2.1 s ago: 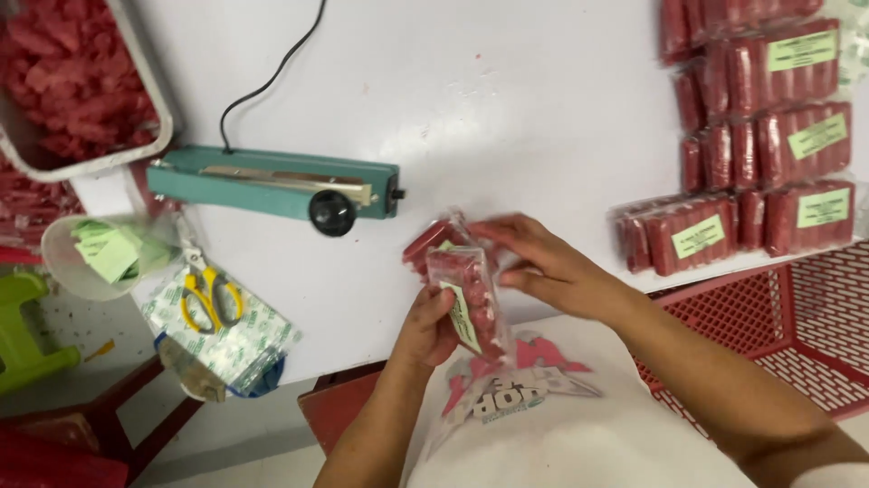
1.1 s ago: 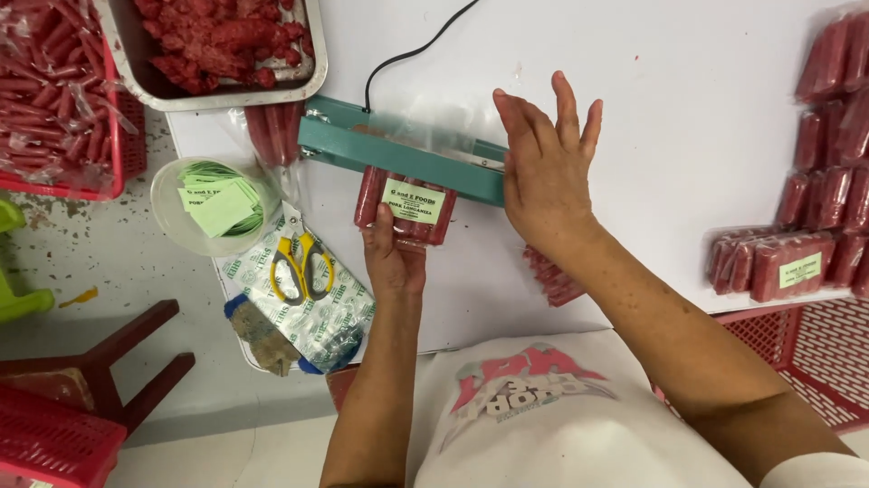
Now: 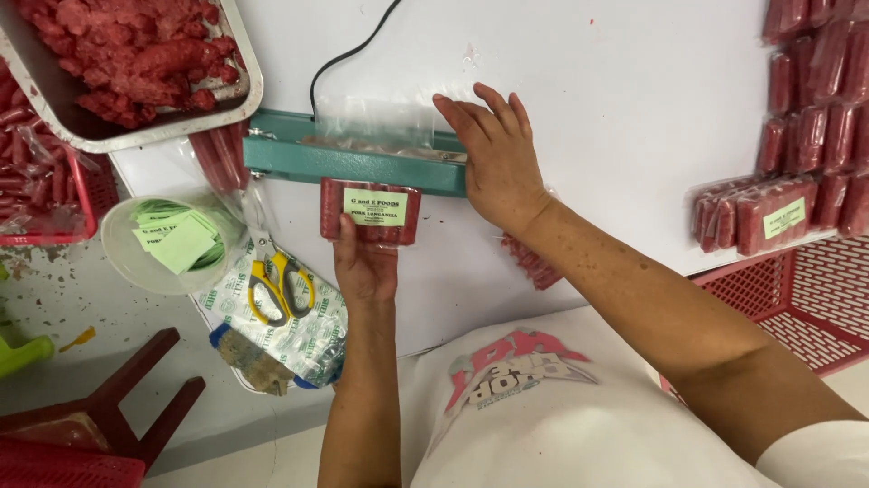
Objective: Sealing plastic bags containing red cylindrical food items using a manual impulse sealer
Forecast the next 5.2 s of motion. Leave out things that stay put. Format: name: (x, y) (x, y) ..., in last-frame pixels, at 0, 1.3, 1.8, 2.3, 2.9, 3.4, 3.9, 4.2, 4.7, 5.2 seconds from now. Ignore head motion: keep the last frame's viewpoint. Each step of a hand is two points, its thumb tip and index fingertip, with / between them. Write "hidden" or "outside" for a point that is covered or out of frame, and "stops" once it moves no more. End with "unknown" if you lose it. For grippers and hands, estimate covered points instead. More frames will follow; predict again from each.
teal impulse sealer: (360, 157) (378, 160) (378, 160) (378, 160) (364, 158) (362, 157) (365, 156) (368, 152) (372, 168) (386, 164)
labeled bag of red sausages: (369, 213) (550, 245) (543, 256) stops
labeled bag of red sausages: (777, 217) (782, 206) (694, 264) (533, 303) (363, 210) (364, 211) (365, 211) (363, 208) (427, 282) (555, 290)
left hand: (344, 217)/(344, 190) (574, 246)/(525, 236) (711, 280)/(680, 243) (519, 300)/(511, 272) (343, 223)/(327, 199) (347, 220)/(328, 202) (345, 220)/(328, 201) (347, 226)/(327, 197) (419, 309)/(395, 266) (564, 285)/(539, 270)
right hand: (489, 156)/(440, 100) (784, 255)/(756, 208) (778, 297)/(784, 208) (617, 286)/(622, 264) (451, 165)/(445, 90) (484, 154)/(444, 95) (483, 156)/(439, 102) (481, 155)/(437, 104) (529, 283)/(524, 219) (688, 300)/(687, 248)

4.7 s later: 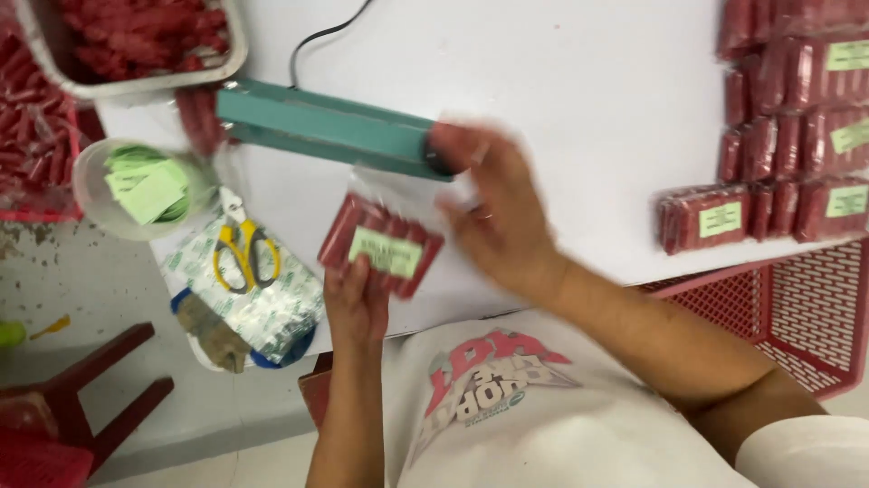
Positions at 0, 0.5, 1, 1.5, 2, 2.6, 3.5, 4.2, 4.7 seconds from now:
labeled bag of red sausages: (382, 244) (506, 265) (509, 236) stops
labeled bag of red sausages: (713, 217) (713, 217) (721, 214) (550, 292) (386, 209) (352, 175) (350, 174) (342, 310) (391, 258)
labeled bag of red sausages: hidden hidden hidden (702, 223) (702, 223) (702, 223) (702, 223) (702, 223) (683, 221)
left hand: (364, 257)/(350, 222) (512, 253)/(490, 239) (518, 225)/(468, 210) (543, 280)/(549, 226) (367, 188)/(371, 165) (311, 163)/(313, 152) (315, 173)/(319, 153) (317, 318)/(351, 261) (386, 262)/(334, 255)
right hand: (446, 196)/(444, 135) (631, 273)/(628, 219) (712, 247)/(713, 189) (586, 267)/(563, 231) (476, 103)/(473, 50) (428, 103)/(402, 59) (445, 127)/(402, 69) (366, 352)/(343, 272) (700, 253)/(681, 191)

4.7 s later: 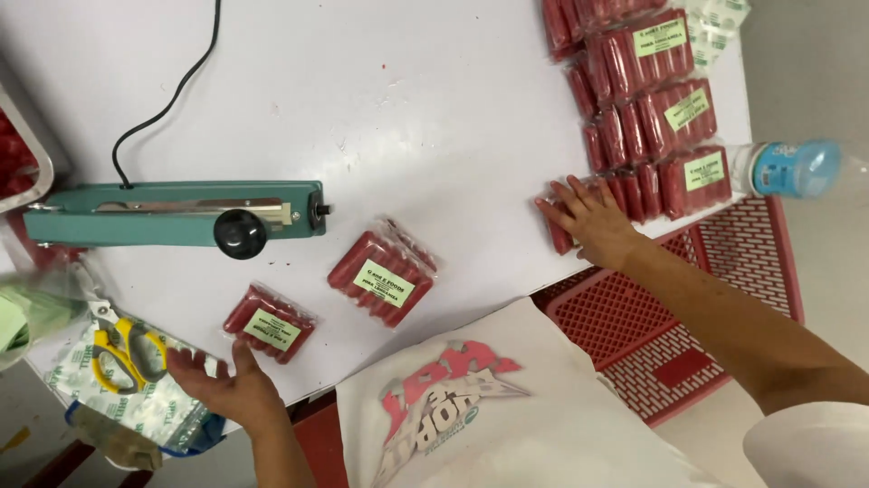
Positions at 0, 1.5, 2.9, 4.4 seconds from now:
teal impulse sealer: (176, 217) (112, 228) (180, 211) (213, 204)
labeled bag of red sausages: (568, 220) (219, 251) (213, 250) (296, 318)
labeled bag of red sausages: hidden (425, 249) (425, 249) (591, 207)
left hand: (239, 343)/(170, 354) (150, 269)/(147, 255) (159, 266)/(149, 256) (332, 295)/(303, 282)
right hand: (576, 253)/(539, 199) (125, 227)/(117, 168) (252, 189)/(201, 158) (567, 245)/(565, 175)

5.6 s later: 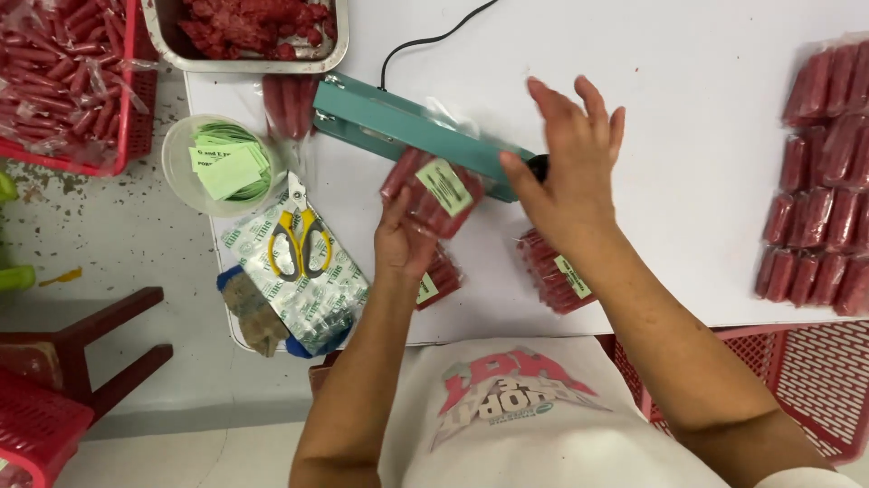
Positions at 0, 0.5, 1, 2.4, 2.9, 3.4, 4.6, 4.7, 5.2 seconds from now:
teal impulse sealer: (424, 138) (416, 127) (415, 122) (434, 136) stops
labeled bag of red sausages: (433, 191) (418, 180) (414, 166) (451, 335) (431, 267) (426, 258) stops
labeled bag of red sausages: outside outside outside outside outside outside (512, 302) (486, 305) (456, 295)
left hand: (410, 192)/(418, 162) (394, 191)/(391, 175) (390, 178)/(392, 164) (393, 344)/(400, 284) (408, 266)/(384, 269) (507, 232)/(474, 210) (479, 314)/(486, 286) (450, 310)/(457, 289) (434, 282)/(440, 265)
right hand: (503, 153)/(531, 87) (521, 147)/(512, 91) (524, 146)/(504, 97) (480, 373)/(471, 286) outside/(854, 168) outside (591, 287)/(585, 255) (583, 272)/(565, 226) (550, 176)/(552, 144)

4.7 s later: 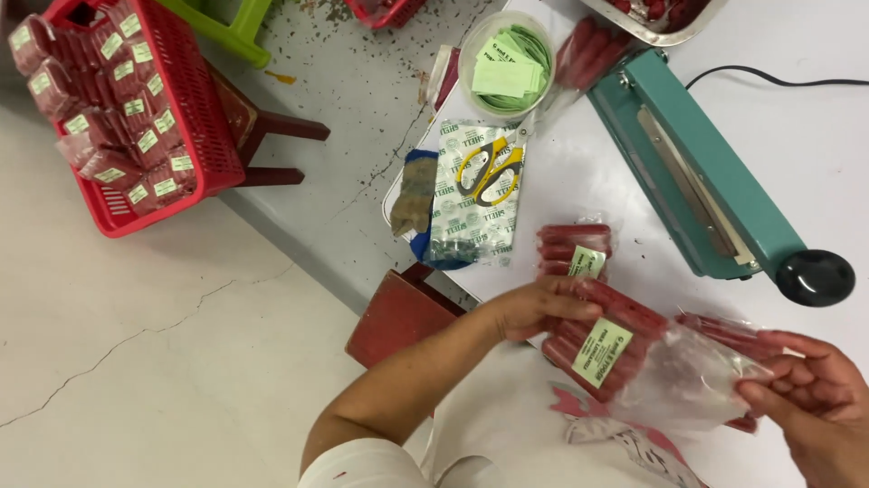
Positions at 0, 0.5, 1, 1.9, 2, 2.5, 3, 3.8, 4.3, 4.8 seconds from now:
teal impulse sealer: (695, 169) (695, 169) (694, 143) (672, 148) (671, 148) (666, 147) (688, 139) (705, 158) stops
labeled bag of red sausages: (604, 342) (601, 300) (674, 195) (658, 177) (659, 178) (655, 178) (657, 193) (569, 257) (571, 247) (571, 247)
left hand: (598, 319)/(615, 308) (602, 287)/(612, 277) (660, 172)/(662, 171) (641, 162)/(643, 156) (640, 162)/(642, 156) (637, 163)/(640, 155) (646, 199)/(643, 167) (558, 246)/(543, 232) (522, 250)/(498, 223) outside
right hand: (742, 391)/(760, 338) (821, 284)/(850, 258) (788, 200)/(805, 173) (790, 204)/(772, 190) (790, 202)/(773, 187) (793, 202)/(770, 189) (823, 214)/(829, 172) outside/(868, 460) outside outside

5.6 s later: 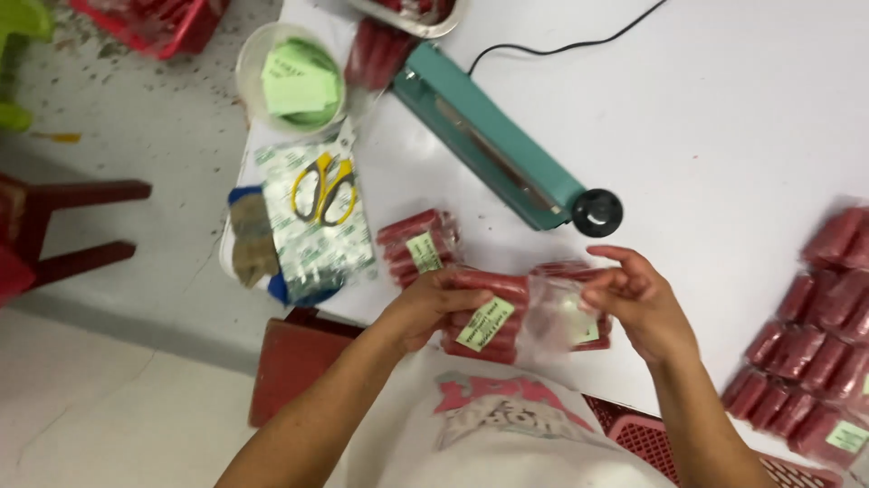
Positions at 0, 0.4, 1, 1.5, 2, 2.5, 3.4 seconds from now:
labeled bag of red sausages: (486, 317) (480, 171) (464, 153) (453, 167) (451, 176) (454, 196) (405, 288)
left hand: (490, 295)/(491, 282) (459, 165)/(452, 168) (456, 149)/(446, 152) (466, 166)/(452, 156) (461, 162)/(438, 159) (462, 176)/(443, 158) (405, 271)/(383, 258)
right hand: (586, 296)/(598, 250) (591, 155)/(630, 97) (579, 168)/(575, 119) (577, 176)/(568, 121) (577, 172)/(565, 119) (559, 145)/(582, 94) (454, 290)/(461, 254)

